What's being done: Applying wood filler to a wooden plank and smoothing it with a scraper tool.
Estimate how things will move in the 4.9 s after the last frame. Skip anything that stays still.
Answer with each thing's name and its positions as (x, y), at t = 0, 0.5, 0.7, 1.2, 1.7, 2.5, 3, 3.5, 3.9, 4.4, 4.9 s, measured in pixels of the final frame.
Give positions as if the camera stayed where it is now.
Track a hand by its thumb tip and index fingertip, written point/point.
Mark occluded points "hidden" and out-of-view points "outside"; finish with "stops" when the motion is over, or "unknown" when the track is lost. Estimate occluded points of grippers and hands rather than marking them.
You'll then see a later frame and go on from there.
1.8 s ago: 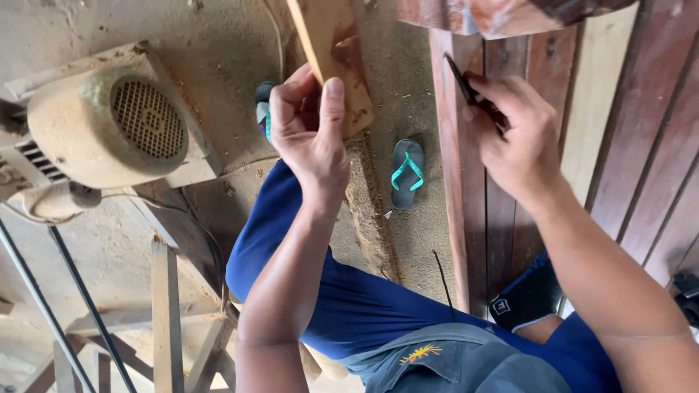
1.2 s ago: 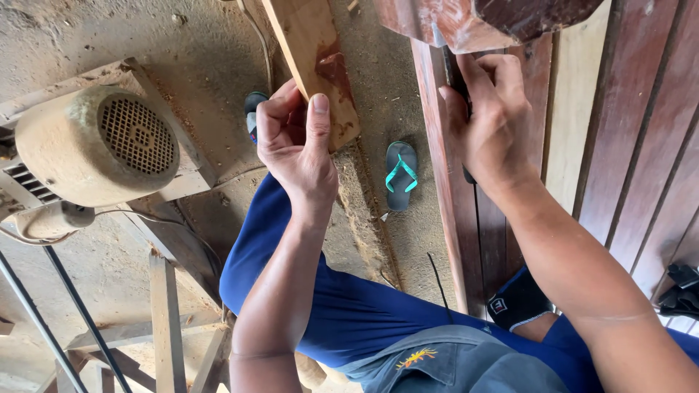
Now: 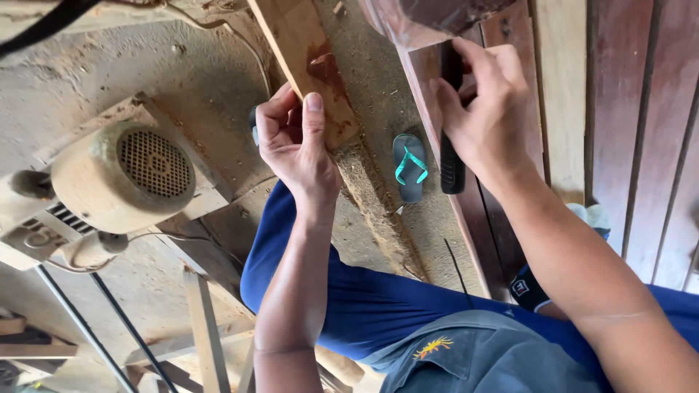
small wooden board with filler: (303, 57) (311, 54) (312, 57) (314, 68) (316, 70) (320, 74) (311, 72) (292, 72) (287, 66) stops
black-handled metal scraper: (451, 115) (453, 129) (474, 93) (625, 19) (423, 109) (405, 123) (407, 123) (418, 139) (447, 88) (433, 97) (432, 103)
left hand: (315, 104)/(300, 95) (318, 98)/(304, 90) (316, 98)/(303, 87) (318, 105)/(304, 95) (319, 110)/(305, 103) (311, 114)/(310, 108) (317, 114)/(303, 105) (305, 117)/(287, 107) (299, 107)/(285, 100) stops
right hand: (439, 78)/(457, 41) (429, 85)/(432, 65) (445, 72)/(443, 63) (500, 35)/(442, 9) (411, 110)/(393, 93) (391, 126)/(372, 107) (402, 124)/(390, 102) (410, 129)/(389, 108) (440, 86)/(435, 58) (417, 74)/(421, 37) (425, 62)/(419, 54)

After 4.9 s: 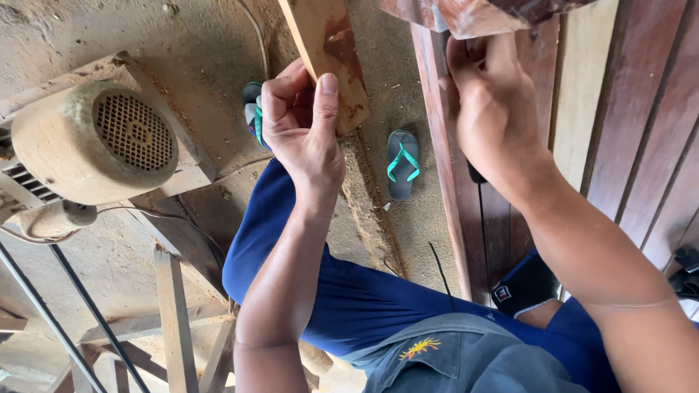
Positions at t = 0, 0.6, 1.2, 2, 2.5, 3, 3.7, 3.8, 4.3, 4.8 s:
small wooden board with filler: (325, 46) (325, 50) (328, 53) (354, 48) (337, 66) (340, 77) (331, 79) (332, 74) (313, 32) (322, 54)
black-handled metal scraper: (464, 104) (485, 78) (660, 30) (436, 106) (424, 116) (424, 95) (459, 119) (486, 93) (594, 28) (578, 25)
left hand: (329, 88)/(312, 83) (330, 93)/(315, 83) (332, 97)/(316, 87) (356, 110)/(336, 97) (321, 102)/(320, 92) (327, 108)/(321, 94) (317, 103)/(314, 92) (315, 100)/(313, 92) (306, 89)/(300, 84) (309, 90)/(305, 83)
right hand: (467, 60)/(455, 52) (477, 68)/(458, 55) (521, 27)/(501, 14) (427, 106)/(411, 90) (411, 121)/(402, 101) (433, 97)/(412, 82) (454, 117)/(439, 102) (486, 94)/(473, 83) (556, 43)/(530, 25) (538, 33)/(514, 25)

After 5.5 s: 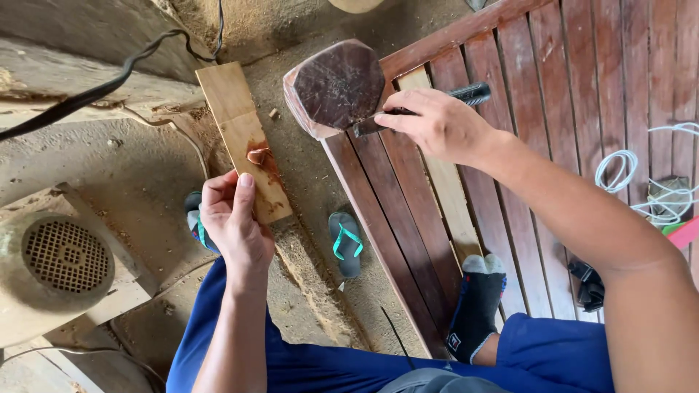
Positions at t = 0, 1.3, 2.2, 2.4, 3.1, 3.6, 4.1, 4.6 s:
small wooden board with filler: (244, 142) (260, 151) (259, 151) (260, 150) (261, 150) (264, 149) (266, 151) (262, 115)
black-handled metal scraper: (421, 110) (416, 101) (400, 135) (378, 174) (362, 177) (359, 183) (359, 178) (357, 187)
left hand: (246, 174)/(237, 173) (254, 176)/(248, 169) (255, 178)/(248, 172) (256, 178)/(250, 172) (256, 180)/(250, 173) (259, 177)/(253, 171) (261, 177)/(254, 171) (270, 165)/(259, 163)
right hand: (395, 120)/(386, 119) (397, 112)/(397, 114) (394, 138)/(383, 117) (362, 154)/(367, 131) (352, 152)/(361, 131) (347, 157)/(352, 135) (348, 178)/(348, 162) (351, 195)/(345, 168)

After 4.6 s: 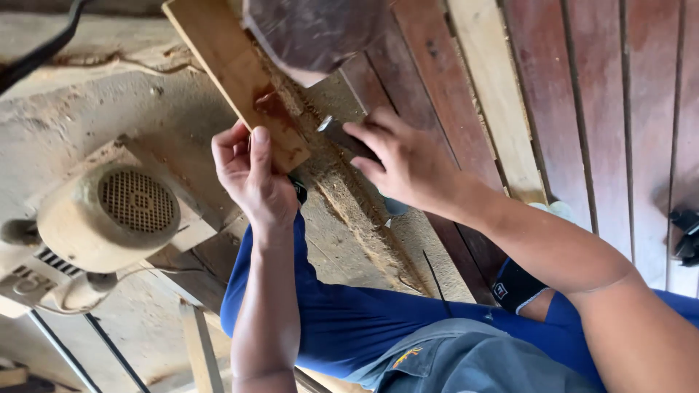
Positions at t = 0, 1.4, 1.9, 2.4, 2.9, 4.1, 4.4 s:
small wooden board with filler: (238, 79) (243, 119) (246, 126) (231, 130) (216, 109) (230, 123) (228, 124)
black-handled metal scraper: (363, 151) (332, 146) (344, 143) (376, 161) (375, 99) (429, 46) (392, 46)
left hand: (257, 138)/(247, 135) (241, 155)/(240, 150) (258, 161)/(243, 154) (241, 159)/(228, 152) (237, 149)/(226, 144) stops
right hand: (358, 160)/(346, 130) (335, 149)/(318, 134) (325, 141)/(307, 133) (361, 149)/(342, 138) (366, 93)/(366, 70) (373, 53)/(355, 53) (400, 48)/(390, 52)

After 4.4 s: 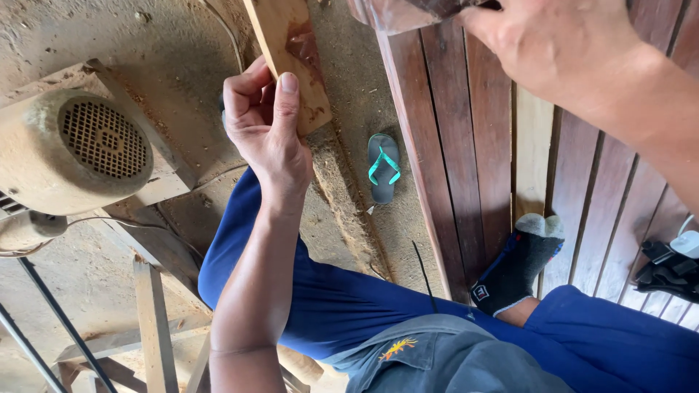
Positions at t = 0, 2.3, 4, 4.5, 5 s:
small wooden board with filler: (288, 49) (640, 229) (338, 205) (303, 169) (300, 143)
black-handled metal scraper: (491, 5) hidden hidden (484, 107) (395, 162)
left hand: (291, 86)/(274, 79) (581, 279)/(576, 257) (341, 244)/(335, 235) (332, 205)/(319, 195) (341, 185)/(324, 185)

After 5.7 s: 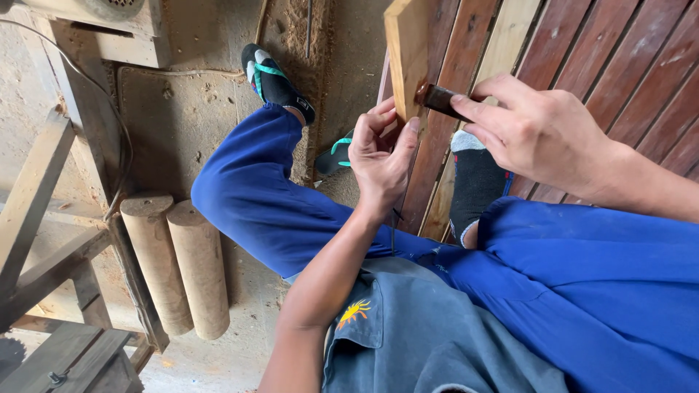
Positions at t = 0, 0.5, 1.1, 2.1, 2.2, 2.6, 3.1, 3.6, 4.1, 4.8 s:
small wooden board with filler: (408, 60) (388, 81) (395, 86) (397, 72) (401, 67) (407, 80) (405, 84) (408, 75) (393, 83) (400, 83)
black-handled metal scraper: (475, 112) (489, 132) (470, 121) (479, 123) (472, 126) (493, 125) (502, 132) (486, 119) (495, 120) (508, 111)
left hand: (414, 128)/(397, 124) (379, 119)/(378, 109) (381, 125)/(380, 114) (397, 128)/(377, 117) (400, 129)/(381, 115) (398, 123)/(393, 114) (393, 120)/(390, 111) (411, 121)/(389, 112) (388, 116)/(381, 104) (402, 121)/(384, 100)
right hand: (476, 122)/(458, 98) (479, 140)/(463, 106) (464, 127)/(443, 114) (468, 134)/(451, 104) (463, 133)/(446, 106) (481, 143)/(465, 113) (496, 140)/(475, 125) (481, 123)/(467, 106) (479, 128)/(468, 106) (483, 112)/(469, 106)

